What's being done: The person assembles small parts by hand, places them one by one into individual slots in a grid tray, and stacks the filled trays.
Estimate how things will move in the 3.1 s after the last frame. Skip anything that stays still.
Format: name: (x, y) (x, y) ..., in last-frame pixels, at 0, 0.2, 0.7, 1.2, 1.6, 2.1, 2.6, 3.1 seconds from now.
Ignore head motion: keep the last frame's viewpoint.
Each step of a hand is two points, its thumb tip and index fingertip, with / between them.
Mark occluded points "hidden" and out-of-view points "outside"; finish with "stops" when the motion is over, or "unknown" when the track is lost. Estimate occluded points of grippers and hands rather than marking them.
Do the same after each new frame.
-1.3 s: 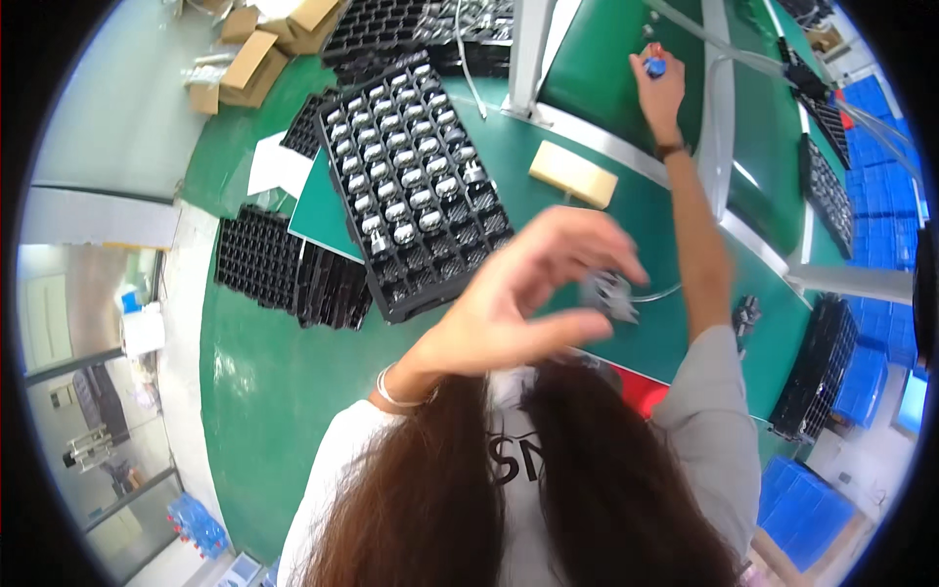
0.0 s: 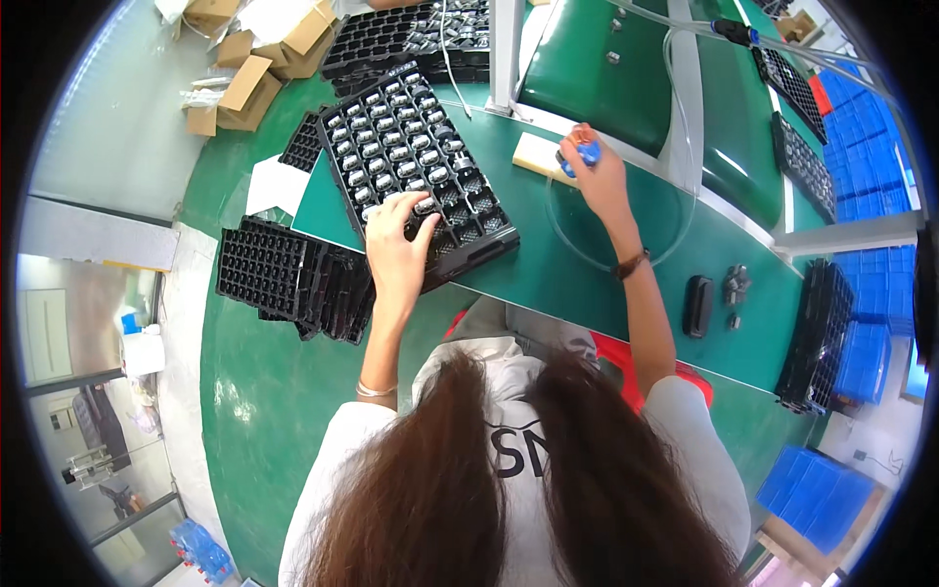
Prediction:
blue and orange handheld tool: (582, 150) (571, 147) (565, 151) (563, 150) (563, 145) (627, 72) (610, 139) (562, 209)
small silver metal part: (425, 204) (418, 210) (439, 198) (477, 206) (493, 208) (509, 217) (533, 182) (521, 215)
left hand: (435, 219)/(426, 198) (426, 214)/(423, 206) (418, 190)/(430, 186) (459, 202)/(471, 194) (478, 204)/(488, 196) (493, 210)/(507, 201) (527, 189)/(533, 176) (529, 224)/(524, 200)
right hand: (566, 147)/(574, 138) (549, 156)/(573, 140) (561, 190)/(589, 160) (550, 160)/(568, 149) (551, 154)/(569, 141) (608, 71)/(623, 66) (599, 123)/(595, 113) (546, 208)/(539, 193)

